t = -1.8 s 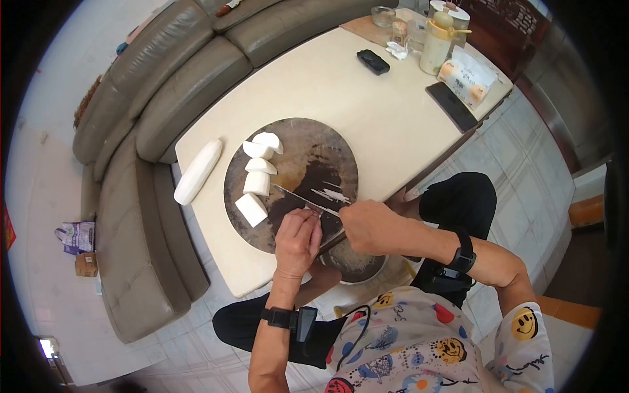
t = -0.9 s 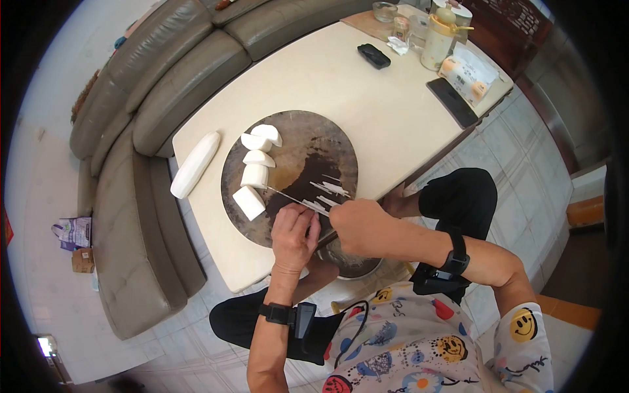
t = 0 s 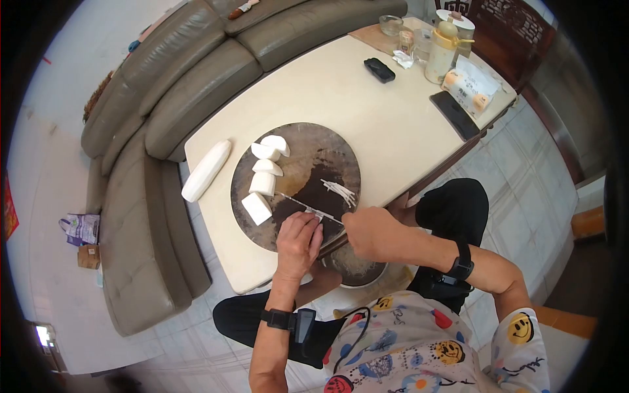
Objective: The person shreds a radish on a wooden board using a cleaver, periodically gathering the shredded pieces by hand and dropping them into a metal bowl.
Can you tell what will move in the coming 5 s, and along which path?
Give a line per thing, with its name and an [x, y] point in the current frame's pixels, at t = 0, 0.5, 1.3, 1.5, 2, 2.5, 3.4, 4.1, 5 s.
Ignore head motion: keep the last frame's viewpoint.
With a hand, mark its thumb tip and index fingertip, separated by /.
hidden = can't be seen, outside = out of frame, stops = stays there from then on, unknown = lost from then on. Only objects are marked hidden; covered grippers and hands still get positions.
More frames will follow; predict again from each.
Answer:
steel cleaver with black handle: [318, 211] [307, 216] [318, 215] [319, 225] [314, 222] [312, 223] [304, 219] [313, 223] [307, 224]
thin white radish slice: [313, 214] [310, 216] [304, 219] [302, 221] [303, 221] stops
left hand: [318, 227]/[317, 221] [314, 233]/[312, 224] [310, 239]/[308, 225] [309, 240]/[306, 225] [309, 240]/[305, 228] stops
right hand: [355, 237]/[357, 233] [345, 249]/[344, 240] [347, 240]/[351, 236] [350, 250]/[355, 245] [348, 249]/[348, 243] [343, 248]/[347, 242] [339, 243]/[340, 238] [348, 249]/[350, 243] [344, 248]/[345, 243]

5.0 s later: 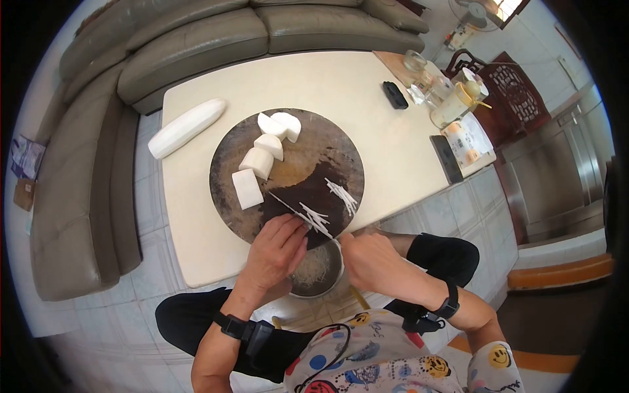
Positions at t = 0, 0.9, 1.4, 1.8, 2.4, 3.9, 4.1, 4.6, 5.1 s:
steel cleaver with black handle: [312, 222] [319, 229] [317, 225] [312, 218] [310, 218] [369, 177] [372, 181] [397, 180] [400, 183]
left hand: [301, 241]/[304, 228] [301, 242]/[305, 229] [300, 242]/[306, 228] [301, 241]/[305, 229] [300, 243]/[306, 232] [328, 192]/[307, 173] [355, 173]/[335, 152] [355, 190]/[352, 177] [323, 218]/[313, 206]
right hand: [349, 257]/[352, 252] [356, 265]/[358, 259] [352, 262]/[357, 257] [340, 249]/[347, 246] [340, 251]/[346, 249] [381, 196]/[379, 204] [385, 207]/[381, 214] [405, 203]/[402, 213] [408, 209]/[406, 217]

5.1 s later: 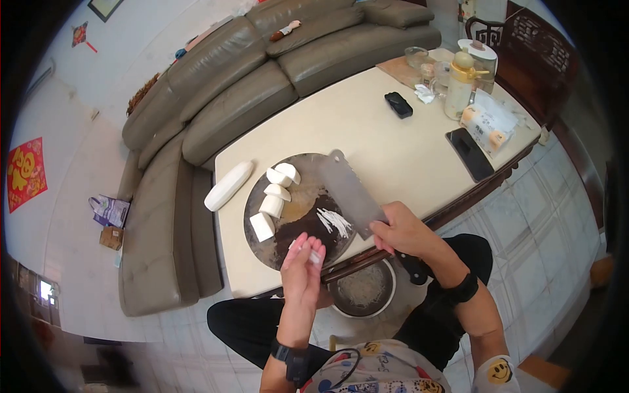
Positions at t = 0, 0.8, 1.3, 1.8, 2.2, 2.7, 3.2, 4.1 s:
steel cleaver with black handle: [360, 204] [369, 235] [355, 239] [382, 280] [383, 309] [388, 301] [401, 296] [400, 293]
bunch of shredded radish strips: [334, 221] [332, 222] [322, 225] [348, 261] [355, 293] hidden hidden hidden
left hand: [305, 244]/[304, 235] [321, 231]/[318, 221] [315, 226]/[309, 215] [344, 269]/[335, 253] [362, 292]/[352, 282] [353, 294]/[349, 287] [349, 287]/[350, 282] [317, 216]/[316, 202]
right hand: [373, 227]/[374, 236] [384, 254]/[378, 255] [369, 258]/[369, 267] [396, 302]/[399, 313] [393, 323]/[392, 330] [397, 318]/[396, 324] [406, 307]/[406, 312] [403, 305]/[402, 309]

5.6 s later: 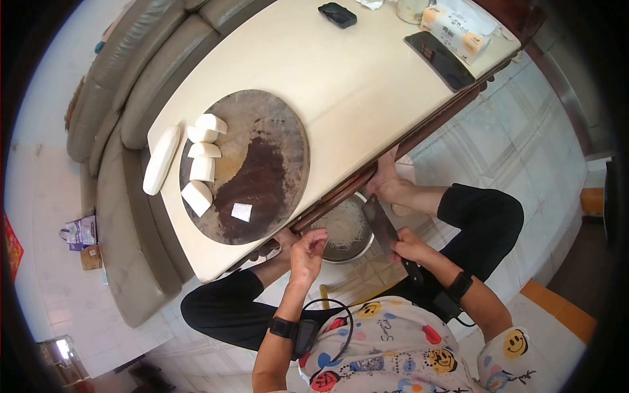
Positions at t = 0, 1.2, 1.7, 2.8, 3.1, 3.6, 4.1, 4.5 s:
steel cleaver with black handle: [384, 232] [283, 224] [265, 236] [255, 230] [247, 225] [241, 224] [235, 224] [243, 231]
thin white radish slice: [241, 211] [261, 218] hidden hidden hidden hidden hidden hidden
left hand: [322, 243]/[324, 231] [261, 233]/[249, 223] [263, 236]/[257, 229] [262, 234]/[256, 224] [261, 233]/[254, 225] stops
right hand: [391, 245]/[392, 250] [320, 264]/[329, 263] [318, 271]/[311, 254] [301, 269]/[300, 257] [293, 261]/[292, 253] [284, 261]/[285, 254] [278, 261]/[275, 250] [286, 269]/[283, 258]

